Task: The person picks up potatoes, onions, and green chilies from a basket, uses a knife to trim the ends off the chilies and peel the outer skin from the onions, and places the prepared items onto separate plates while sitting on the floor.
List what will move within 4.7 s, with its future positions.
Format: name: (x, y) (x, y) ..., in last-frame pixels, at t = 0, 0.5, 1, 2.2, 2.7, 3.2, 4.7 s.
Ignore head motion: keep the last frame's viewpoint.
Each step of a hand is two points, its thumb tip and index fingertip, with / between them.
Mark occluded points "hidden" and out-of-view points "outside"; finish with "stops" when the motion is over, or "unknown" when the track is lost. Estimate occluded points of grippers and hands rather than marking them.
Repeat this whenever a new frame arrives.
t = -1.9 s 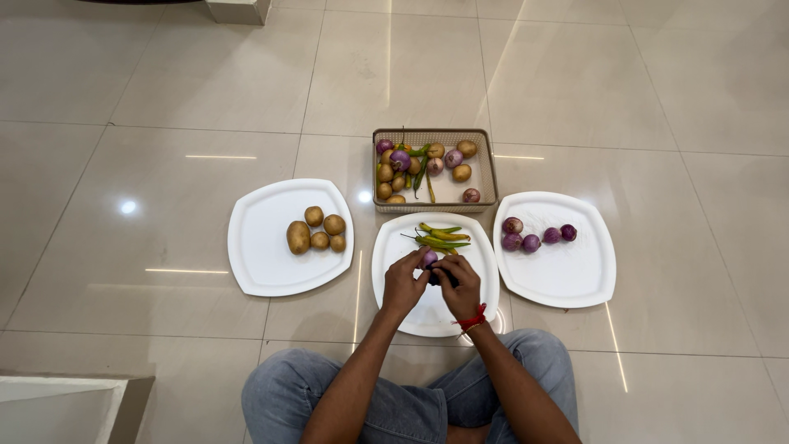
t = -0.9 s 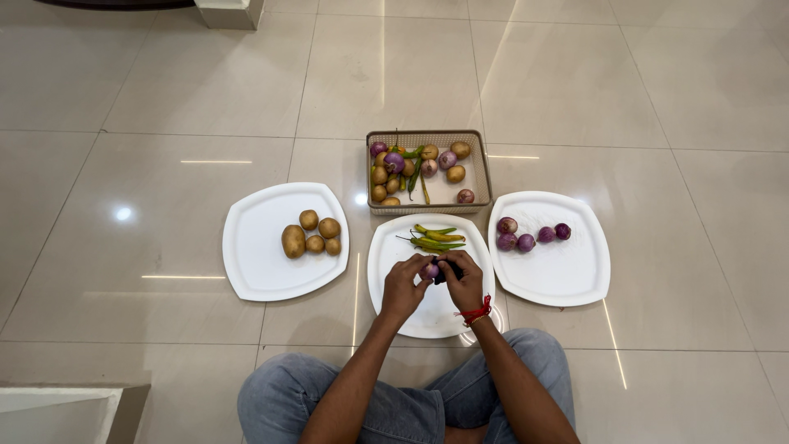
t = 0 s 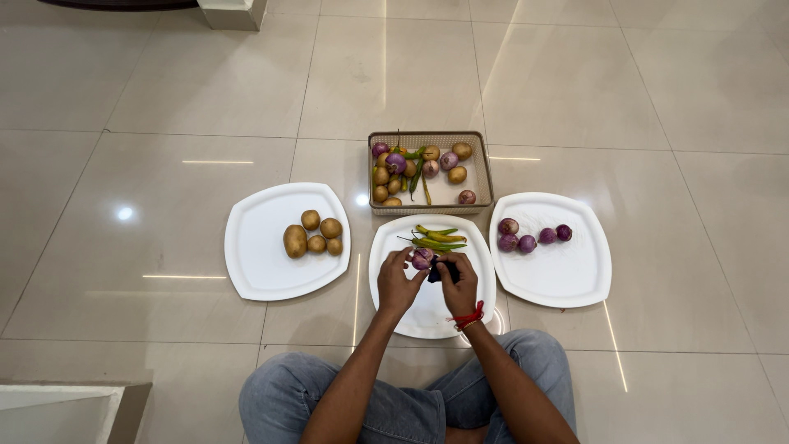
purple onion: (422, 258) (421, 254) (424, 256) (431, 265) (423, 260) (436, 266) (426, 260)
left hand: (426, 273)/(414, 247) (426, 261)/(417, 238) (430, 267)/(425, 244) (437, 278)/(428, 253) (434, 270)/(420, 245) (440, 277)/(436, 252) (434, 271)/(428, 247)

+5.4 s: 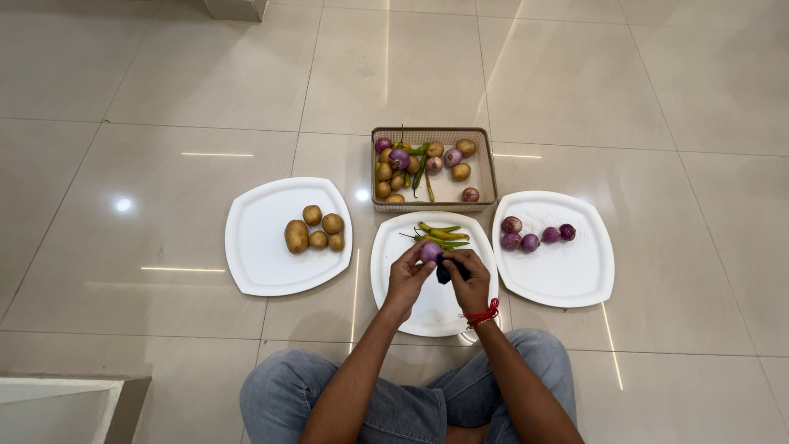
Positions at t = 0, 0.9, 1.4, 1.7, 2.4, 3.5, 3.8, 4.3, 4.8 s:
left hand: (434, 264)/(428, 240) (436, 265)/(430, 241) (439, 267)/(431, 245) (437, 267)/(430, 244) (440, 276)/(440, 252) (441, 267)/(438, 244) (444, 275)/(439, 246) (442, 270)/(434, 246) (430, 256)/(431, 244)

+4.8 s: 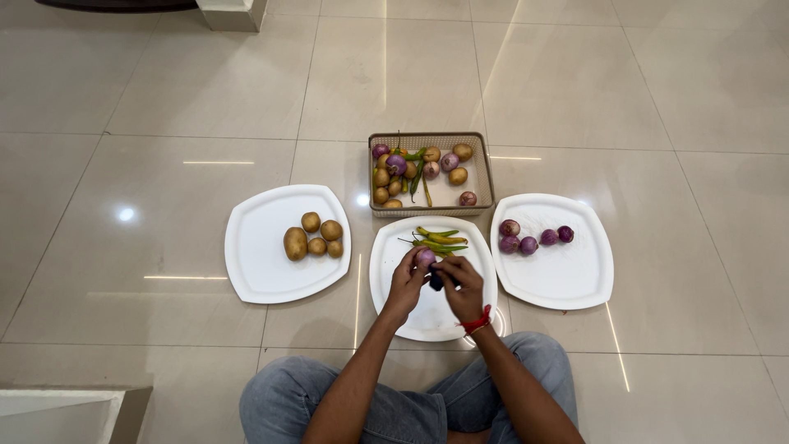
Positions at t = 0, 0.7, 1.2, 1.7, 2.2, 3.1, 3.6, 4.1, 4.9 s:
small dark cloth: (440, 279) (450, 271) (440, 274) (441, 272) (454, 267) (446, 271) (448, 267) (449, 266) (430, 279)
left hand: (428, 260)/(429, 247) (433, 264)/(433, 256) (422, 258)/(428, 259) (429, 265)/(431, 248) (434, 268)/(433, 249) (433, 269)/(427, 244) (431, 269)/(427, 244) (436, 269)/(427, 246) (425, 277)/(418, 251)

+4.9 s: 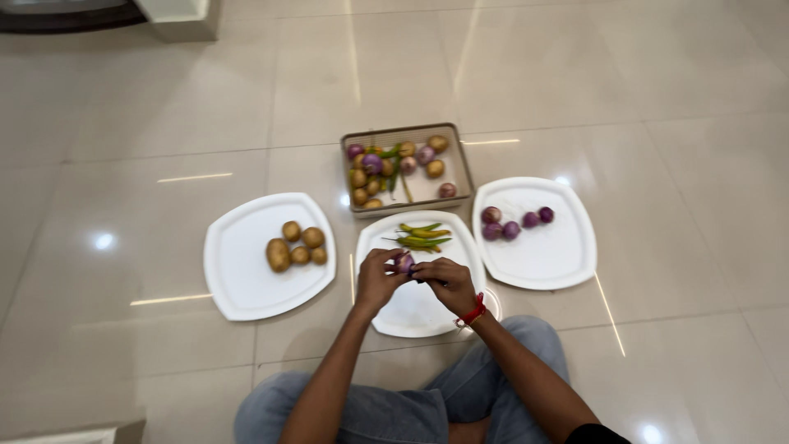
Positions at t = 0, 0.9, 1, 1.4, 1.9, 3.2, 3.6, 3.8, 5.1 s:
purple onion: (403, 263) (488, 196) (515, 211) stops
small dark cloth: (419, 275) (514, 230) (516, 227) (498, 211) (481, 209) (406, 254) (402, 250) (397, 253) (408, 253)
thin yellowish chili: (407, 189) (407, 189) (407, 189) (407, 189) (419, 162) (388, 246) stops
left hand: (414, 274)/(406, 248) (470, 212)/(477, 193) (460, 203)/(464, 191) (407, 192)/(403, 189) (417, 197)/(411, 193) (397, 259)/(404, 252) (399, 257)/(407, 261) (396, 257)/(406, 257) (400, 259)/(414, 255)
right hand: (428, 273)/(420, 268) (517, 228)/(520, 222) (519, 226)/(521, 220) (498, 211)/(499, 202) (481, 209)/(481, 200) (410, 256)/(405, 246) (410, 253)/(403, 244) (407, 258)/(398, 251) (416, 253)/(407, 244)

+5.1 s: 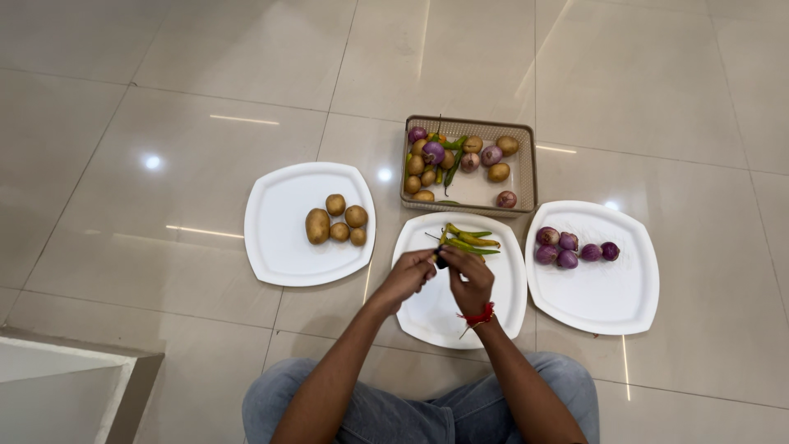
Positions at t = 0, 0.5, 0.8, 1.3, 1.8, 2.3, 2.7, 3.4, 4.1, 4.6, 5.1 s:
left hand: (431, 262)/(446, 261) (431, 263)/(444, 263) (432, 261)/(440, 248) (430, 254)/(445, 257) (431, 251)/(445, 254) (431, 255)/(444, 247) (433, 256)/(448, 248) (429, 262)/(443, 243) (435, 272)/(446, 246) (433, 260)/(447, 253) (428, 257)/(433, 256)

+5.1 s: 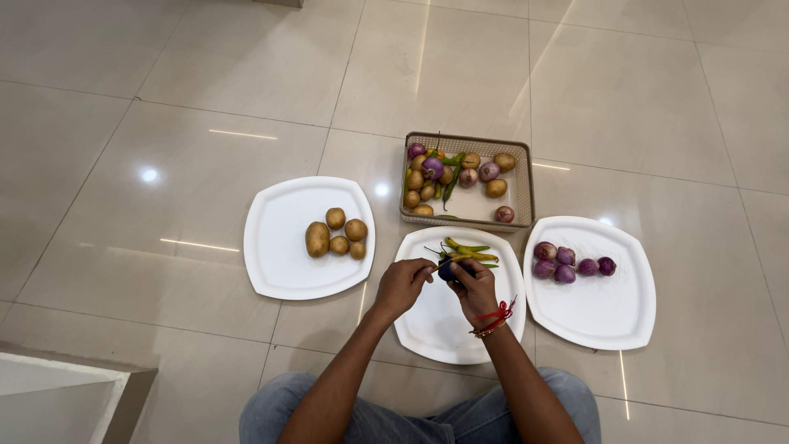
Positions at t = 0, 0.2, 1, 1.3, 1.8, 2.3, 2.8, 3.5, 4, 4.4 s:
small dark cloth: (451, 270) (471, 258) (450, 269) (443, 270) (450, 267) (445, 271) (449, 277) (458, 273) (448, 281) (451, 282)
thin yellowish chili: (435, 269) (438, 261) (443, 270) (442, 270) (442, 269) (439, 271) (438, 268) (442, 272) (435, 276) (434, 287)
left hand: (430, 269)/(435, 268) (427, 263)/(432, 265) (435, 273)/(448, 270) (437, 270)/(451, 266) (437, 271)/(448, 262) (435, 271)/(450, 260) (439, 266)/(444, 265) (439, 277)/(450, 259) (436, 272)/(449, 258) (442, 274)/(451, 267)
right hand: (456, 265)/(455, 258) (472, 258)/(473, 248) (454, 271)/(450, 260) (448, 278)/(443, 267) (453, 272)/(451, 261) (449, 277)/(445, 266) (449, 277)/(444, 269) (454, 273)/(453, 262) (447, 280)/(443, 270) (443, 281)/(444, 268)

